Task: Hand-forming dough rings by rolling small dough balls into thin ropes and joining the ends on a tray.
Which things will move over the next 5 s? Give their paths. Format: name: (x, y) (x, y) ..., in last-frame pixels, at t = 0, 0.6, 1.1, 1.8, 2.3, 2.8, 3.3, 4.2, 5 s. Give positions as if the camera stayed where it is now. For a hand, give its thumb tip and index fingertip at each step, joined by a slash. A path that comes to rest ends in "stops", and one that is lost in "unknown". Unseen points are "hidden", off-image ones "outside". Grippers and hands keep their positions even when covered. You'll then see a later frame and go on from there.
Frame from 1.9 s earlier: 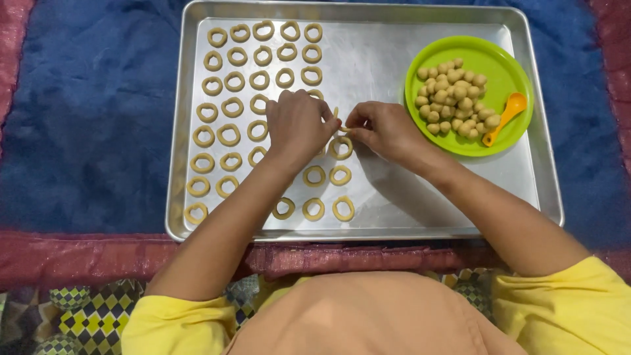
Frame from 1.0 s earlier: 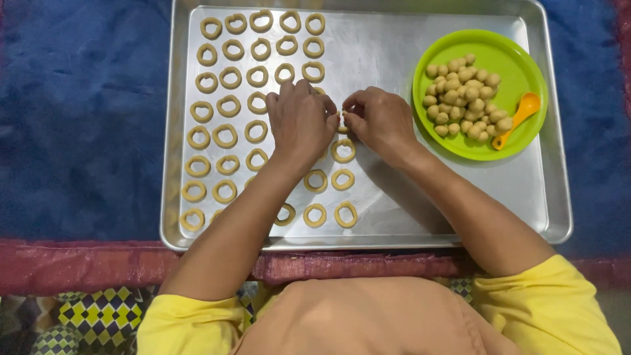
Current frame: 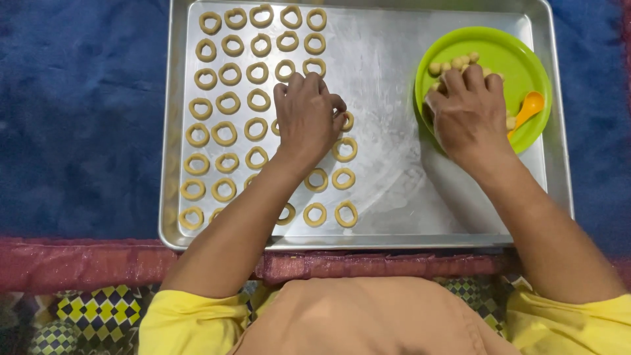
small dough piece: hidden (402, 98) (361, 137) hidden hidden (349, 136) (348, 141) hidden (362, 132)
left hand: (342, 112)/(340, 107) (338, 56)/(390, 26) (302, 80)/(376, 49) (287, 86)/(369, 51) (288, 90)/(371, 57) (291, 89)/(377, 61) (295, 90)/(379, 63) (299, 88)/(384, 66) (300, 86)/(383, 68)
right hand: (434, 99)/(436, 92) (401, 102)/(403, 90) (348, 194)/(358, 107) (346, 210)/(349, 124) (344, 224)/(337, 142) (345, 220)/(340, 133) (345, 229)/(336, 144) (351, 218)/(343, 128) (350, 198)/(358, 111)

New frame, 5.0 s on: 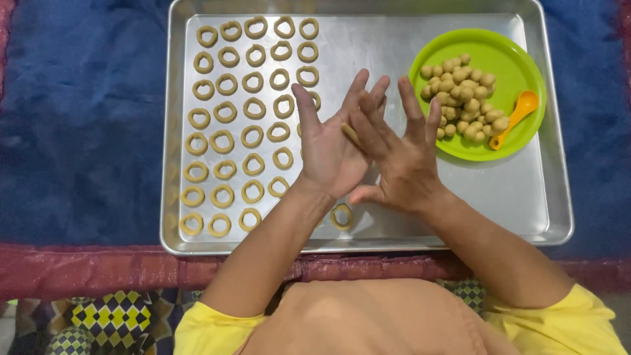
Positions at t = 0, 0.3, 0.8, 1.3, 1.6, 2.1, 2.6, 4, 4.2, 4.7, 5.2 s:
small dough piece: (352, 134) (349, 132) (343, 139) (336, 152) (337, 156) (364, 143) (352, 84) (326, 102) (326, 102) (330, 106) (330, 106)
left hand: (289, 92)/(370, 72) (289, 91)/(372, 70) (285, 88)/(369, 68) (288, 91)/(366, 70) (292, 89)/(365, 74) (324, 84)/(380, 73) (354, 71)/(354, 69) (323, 93)/(319, 96) (323, 92)/(319, 94) (330, 85)/(322, 79) (308, 64)/(372, 43)
right hand: (342, 198)/(347, 114) (340, 208)/(339, 118) (346, 190)/(345, 106) (343, 228)/(328, 142) (340, 240)/(325, 153) (357, 131)/(363, 116) (347, 109)/(349, 87) (337, 96)/(334, 91) (336, 96)/(333, 90) (436, 109)/(436, 101) (357, 145)/(357, 110)

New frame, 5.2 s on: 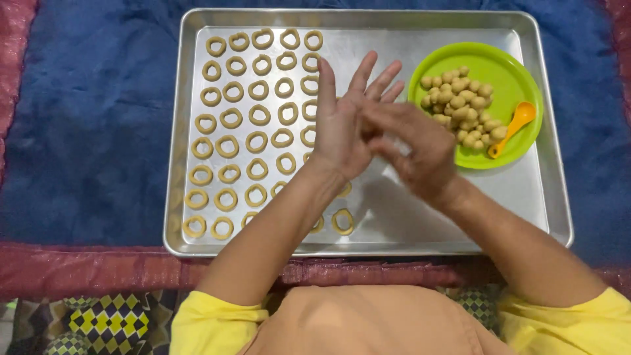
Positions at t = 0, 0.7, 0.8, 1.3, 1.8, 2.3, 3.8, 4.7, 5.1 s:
small dough piece: hidden (367, 120) (348, 137) (345, 148) (346, 151) (355, 150) (352, 167) (367, 154) (378, 161)
left hand: (317, 66)/(378, 50) (288, 87)/(366, 60) (291, 88)/(367, 58) (291, 96)/(367, 67) (293, 102)/(371, 69) (299, 102)/(382, 74) (309, 104)/(388, 82) (311, 104)/(394, 86) (316, 102)/(401, 86)
right hand: (363, 144)/(363, 110) (356, 197)/(355, 113) (344, 224)/(338, 143) (346, 235)/(338, 156) (348, 232)/(339, 153) (354, 227)/(349, 141) (346, 246)/(344, 169) (357, 217)/(357, 130) (378, 208)/(369, 120)

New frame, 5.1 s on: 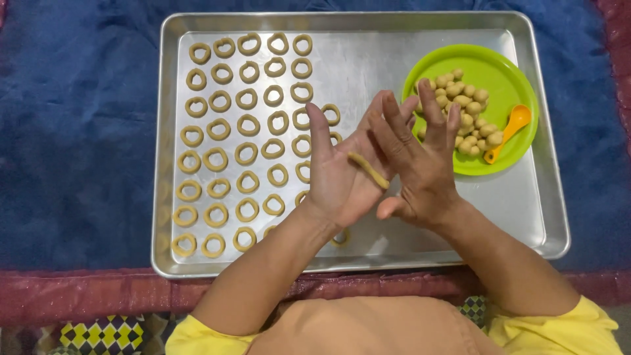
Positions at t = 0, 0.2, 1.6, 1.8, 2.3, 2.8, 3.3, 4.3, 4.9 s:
small dough piece: (370, 170) (339, 180) (351, 166) (351, 163) (342, 173) (337, 175) hidden hidden (363, 165)
left hand: (304, 109)/(391, 92) (301, 105)/(379, 90) (302, 109)/(387, 81) (300, 107)/(383, 83) (298, 107)/(385, 84) (299, 106)/(383, 88) (301, 108)/(386, 89) (303, 107)/(388, 86) (332, 105)/(408, 99)
right hand: (371, 219)/(359, 127) (343, 259)/(328, 179) (351, 234)/(349, 139) (349, 226)/(342, 136) (349, 250)/(328, 166) (349, 256)/(333, 171) (353, 242)/(339, 156) (348, 237)/(339, 150) (360, 161)/(361, 128)

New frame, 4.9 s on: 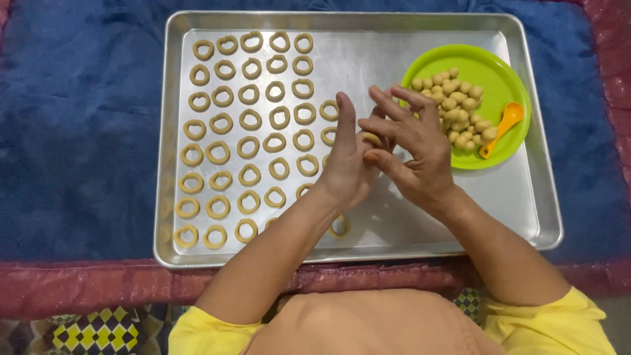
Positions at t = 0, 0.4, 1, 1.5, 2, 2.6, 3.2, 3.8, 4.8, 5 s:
small dough piece: (372, 139) (388, 93) (328, 99) (330, 84) (331, 80) (328, 88) stops
small dough piece: hidden hidden hidden hidden hidden hidden (357, 140) (345, 179) (349, 171) (350, 169)
left hand: (334, 101)/(407, 97) (387, 104)/(393, 105) (322, 84)/(316, 84) (318, 74)/(312, 76) (319, 72)/(320, 74) (324, 70)/(321, 56) (295, 98)/(369, 69) (295, 114)/(375, 82) (303, 128)/(382, 108) (296, 128)/(369, 106)
right hand: (361, 155)/(362, 123) (397, 87)/(388, 77) (347, 104)/(343, 99) (342, 75)/(352, 78) (336, 77)/(337, 76) (440, 98)/(437, 95) (358, 206)/(353, 131) (347, 262)/(337, 181) (353, 239)/(343, 159) (350, 229)/(346, 153)

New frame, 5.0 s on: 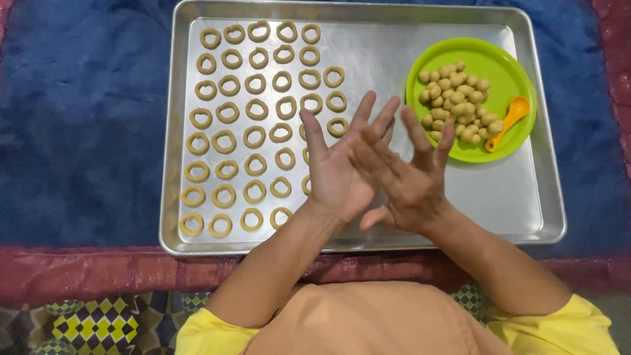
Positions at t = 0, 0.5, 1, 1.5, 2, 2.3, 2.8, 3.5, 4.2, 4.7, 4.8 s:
small dough piece: (356, 161) (363, 164) (357, 168) (350, 177) (369, 171) (363, 168) (362, 171) (360, 174) (350, 172) (358, 170) hidden
left hand: (301, 117)/(378, 94) (299, 119)/(375, 96) (300, 122)/(378, 98) (301, 124)/(379, 98) (302, 121)/(384, 99) (301, 121)/(376, 102) (302, 124)/(381, 101) (303, 123)/(381, 102) (303, 124)/(384, 102) stops
right hand: (355, 223)/(353, 143) (353, 218)/(353, 140) (353, 230)/(346, 149) (350, 254)/(339, 177) (375, 217)/(367, 131) (355, 226)/(355, 142) (353, 254)/(336, 175) (354, 243)/(343, 158) (352, 252)/(341, 162) (356, 230)/(349, 142) (355, 247)/(345, 159)

